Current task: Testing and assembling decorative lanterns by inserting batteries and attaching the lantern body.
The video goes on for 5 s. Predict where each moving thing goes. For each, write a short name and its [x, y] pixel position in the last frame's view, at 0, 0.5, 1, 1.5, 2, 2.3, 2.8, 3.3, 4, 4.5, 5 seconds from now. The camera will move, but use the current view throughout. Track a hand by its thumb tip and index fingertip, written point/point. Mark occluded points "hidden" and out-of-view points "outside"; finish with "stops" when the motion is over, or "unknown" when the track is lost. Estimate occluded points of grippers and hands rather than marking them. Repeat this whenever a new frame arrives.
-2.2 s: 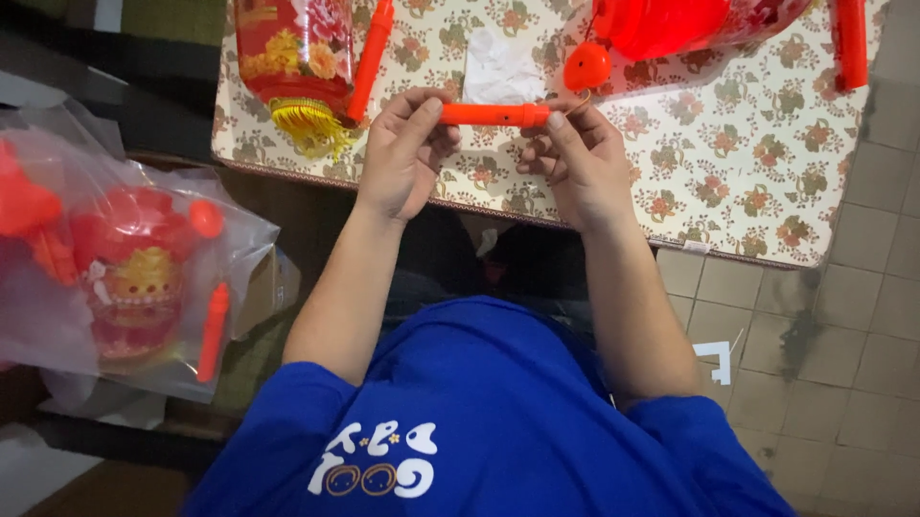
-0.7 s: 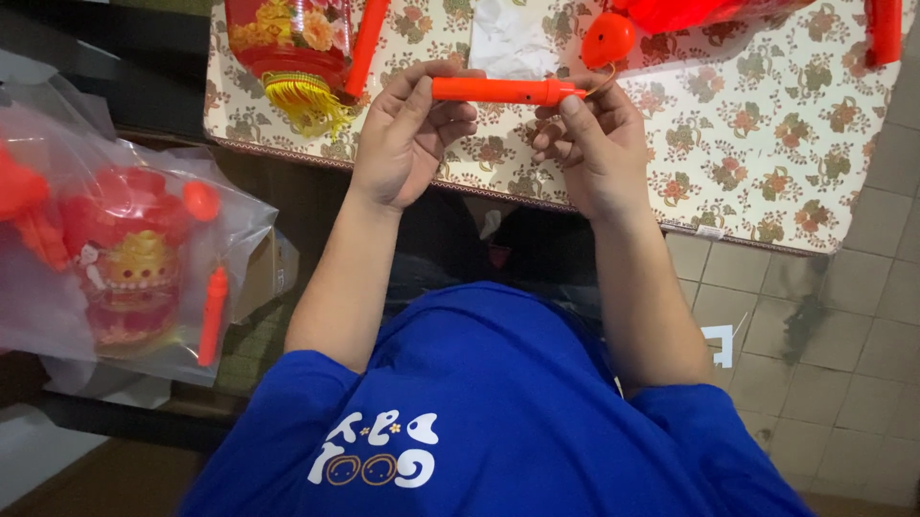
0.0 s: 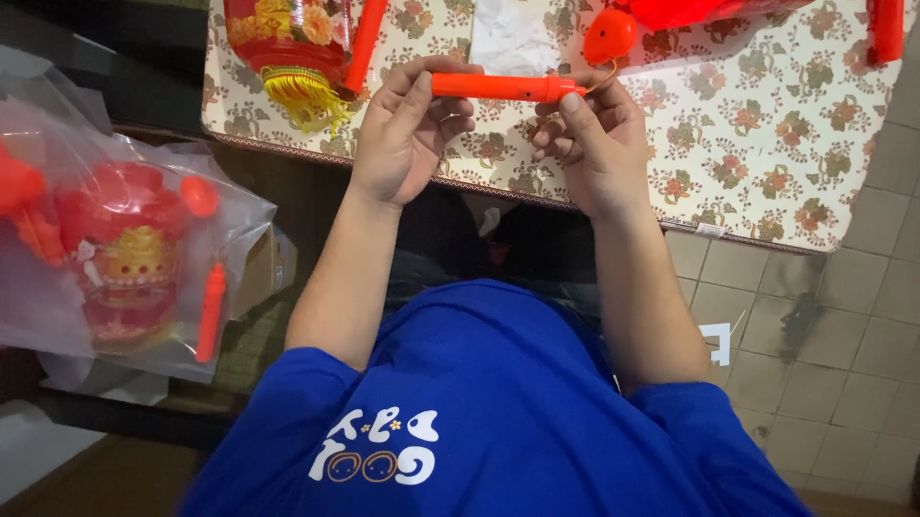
orange-red lantern handle tube: [497, 86] [497, 87] [498, 88] [497, 87] [497, 87] [495, 85] [496, 86] [496, 85] [496, 86] [502, 103] [514, 134]
small orange-red handle cap on wire: [563, 89] [563, 90] [564, 90] [564, 90] [563, 89] [563, 87] [562, 88] [562, 88] [562, 88] [567, 86] [524, 74]
left hand: [429, 81]/[452, 66] [429, 82]/[452, 65] [429, 81]/[452, 67] [430, 83]/[453, 66] [429, 81]/[452, 66] [428, 80]/[451, 64] [429, 81]/[452, 65] [428, 81]/[451, 66] [427, 82]/[451, 67] [431, 94]/[457, 103] [508, 156]/[503, 123]
right hand: [564, 98]/[567, 86] [564, 99]/[567, 85] [566, 100]/[568, 85] [566, 99]/[566, 84] [565, 99]/[565, 84] [566, 97]/[569, 85] [565, 98]/[568, 85] [564, 99]/[567, 85] [565, 99]/[568, 86] [569, 94]/[563, 84] [534, 113]/[527, 91]

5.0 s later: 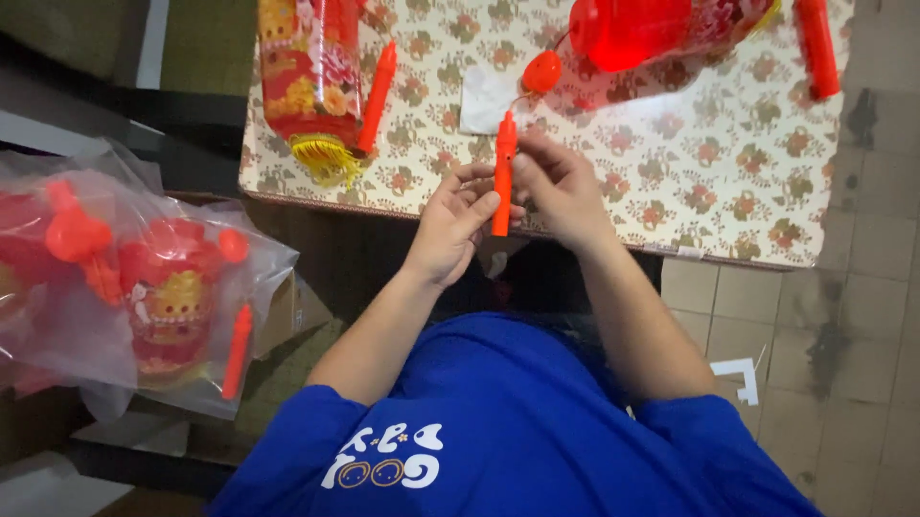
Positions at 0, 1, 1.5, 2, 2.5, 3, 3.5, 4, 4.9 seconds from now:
orange-red lantern handle tube: [503, 178] [512, 167] [511, 168] [509, 177] [514, 177] [512, 167] [520, 167] [522, 186] [527, 188]
left hand: [498, 196]/[493, 170] [507, 152]/[514, 139] [509, 151]/[513, 139] [490, 136]/[503, 120] [489, 134]/[503, 120] [491, 134]/[501, 122] [501, 132]/[512, 121] stops
right hand: [519, 160]/[512, 143] [504, 172]/[498, 162] [500, 176]/[494, 165] [503, 189]/[502, 158] [510, 183]/[503, 160] [508, 146]/[501, 192] [521, 149]/[517, 184] [519, 158]/[505, 183] [525, 163]/[507, 207]

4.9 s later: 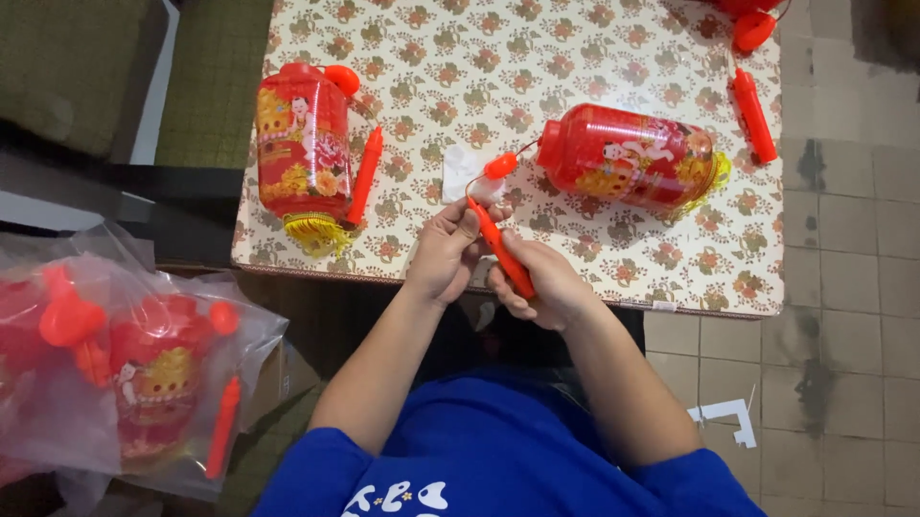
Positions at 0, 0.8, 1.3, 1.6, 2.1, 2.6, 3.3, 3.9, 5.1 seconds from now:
orange-red lantern handle tube: [506, 254] [500, 246] [492, 240] [496, 241] [497, 249] [501, 260] [496, 263] [495, 258] [388, 159]
small orange-red handle cap on wire: [477, 210] [477, 210] [476, 208] [478, 208] [479, 211] [480, 212] [488, 212] [440, 205] [443, 215]
left hand: [477, 209]/[489, 196] [480, 210]/[491, 202] [477, 209]/[488, 197] [480, 211]/[489, 198] [483, 210]/[491, 196] [487, 210]/[491, 197] [490, 212]/[495, 201] [457, 199]/[443, 184] [406, 181]/[400, 143]
right hand: [503, 233]/[489, 274] [484, 250]/[491, 242] [501, 231]/[487, 240] [477, 234]/[485, 226] [498, 230]/[486, 251] [488, 235]/[481, 249] [470, 231]/[478, 238] [485, 216]/[480, 226] [485, 208]/[480, 202]

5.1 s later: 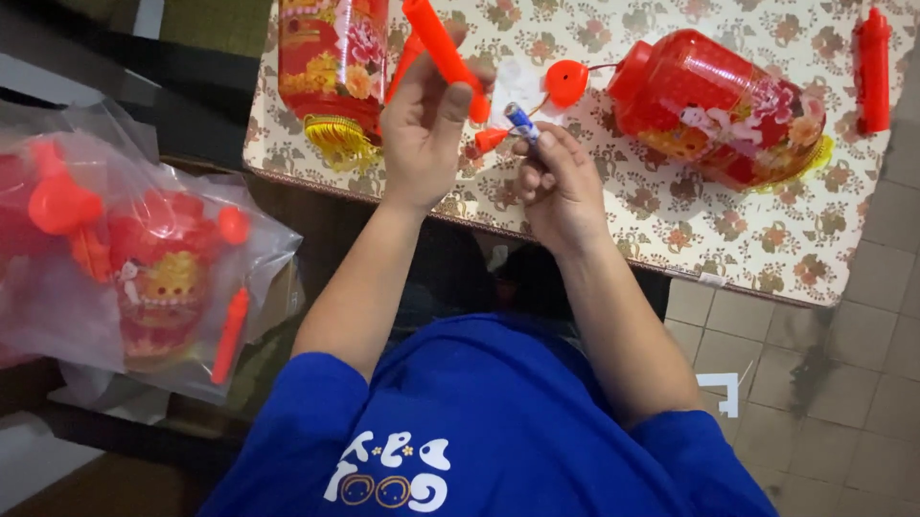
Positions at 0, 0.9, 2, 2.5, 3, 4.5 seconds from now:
orange-red lantern handle tube: [444, 55] [478, 98] [478, 98] [478, 98] [478, 98] [458, 125]
small orange-red handle cap on wire: [489, 139] [489, 139] [489, 139] [489, 139] [489, 139] [522, 135]
blue and white AA battery: [522, 124] [568, 117] [538, 94] [477, 57] stops
blue and white AA battery: hidden [518, 112] [490, 93] [459, 74] stops
left hand: [463, 88]/[461, 36] [512, 122]/[512, 93] [499, 103]/[491, 84] [462, 84]/[457, 69] [464, 89]/[448, 58] [498, 138]/[475, 118]
right hand: [541, 139]/[535, 130] [535, 116]/[546, 96] [522, 93]/[524, 80] [477, 64]/[470, 51] [525, 50]/outside [524, 149]/[522, 121]

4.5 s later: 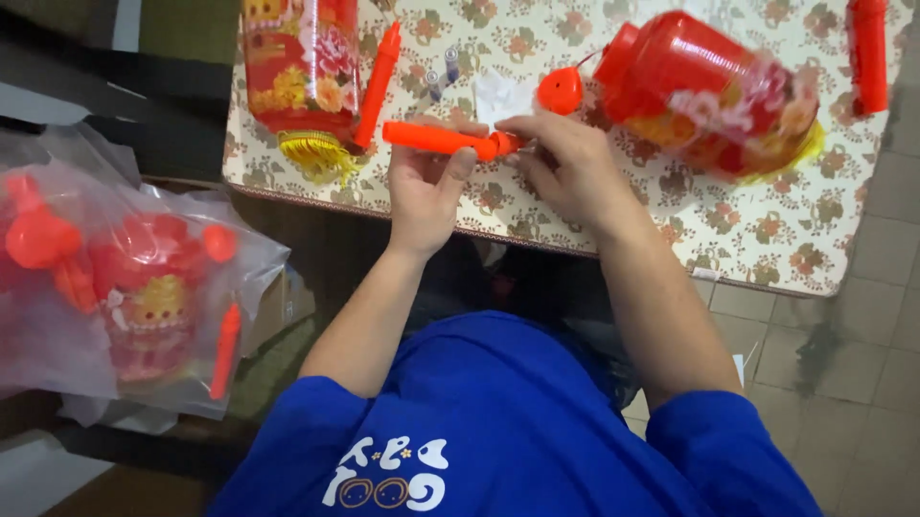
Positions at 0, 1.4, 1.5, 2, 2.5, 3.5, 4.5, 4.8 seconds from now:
orange-red lantern handle tube: [436, 139] [444, 157] [443, 156] [447, 159] stops
left hand: [477, 150]/[453, 130] [493, 154]/[460, 143] [494, 153]/[462, 142] [497, 158]/[465, 147] [496, 166]/[470, 146] stops
right hand: [507, 157]/[503, 129] [503, 159]/[503, 142] [502, 158]/[501, 143] [499, 166]/[500, 144] [498, 162]/[493, 150] [498, 165]/[502, 139] [497, 175]/[504, 142] [512, 156]/[516, 144]

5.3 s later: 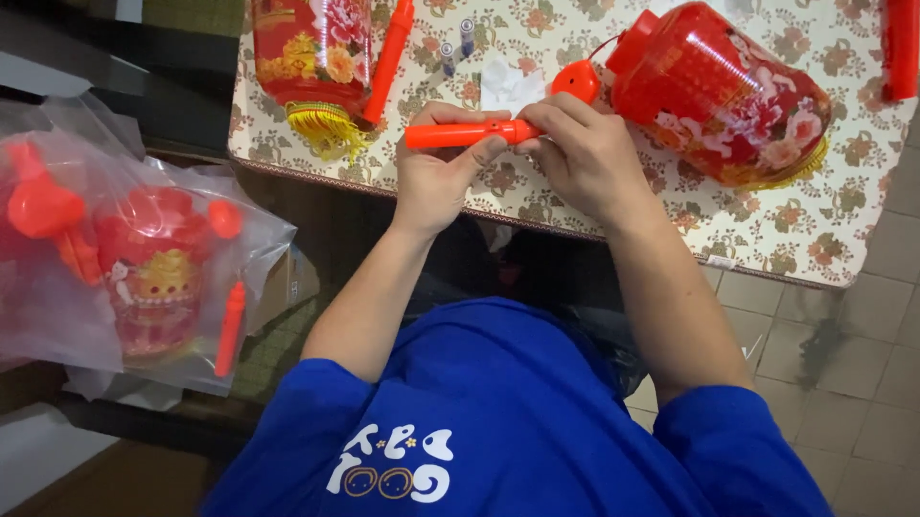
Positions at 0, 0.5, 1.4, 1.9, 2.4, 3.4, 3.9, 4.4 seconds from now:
orange-red lantern handle tube: [461, 135] [468, 140] [477, 120] [489, 117] [487, 140] [483, 141] [475, 141] [474, 142]
small orange-red handle cap on wire: [526, 129] [533, 128] [524, 84] [533, 87] hidden hidden [534, 104] [539, 106]
white tissue: [509, 86] [509, 86] [523, 114] [549, 121] [519, 97] [508, 89] [490, 110] [497, 108]
left hand: [500, 140]/[481, 125] [505, 149]/[489, 130] [468, 135]/[480, 101] [464, 135]/[485, 102] [484, 149]/[495, 141] [488, 159]/[488, 119] [481, 153]/[466, 107] [476, 154]/[450, 96]
right hand: [517, 137]/[524, 121] [525, 139]/[530, 116] [534, 131]/[545, 129] [564, 128]/[570, 128] [528, 126]/[516, 106] [518, 121]/[513, 100] [496, 139]/[494, 125] [507, 132]/[504, 138]

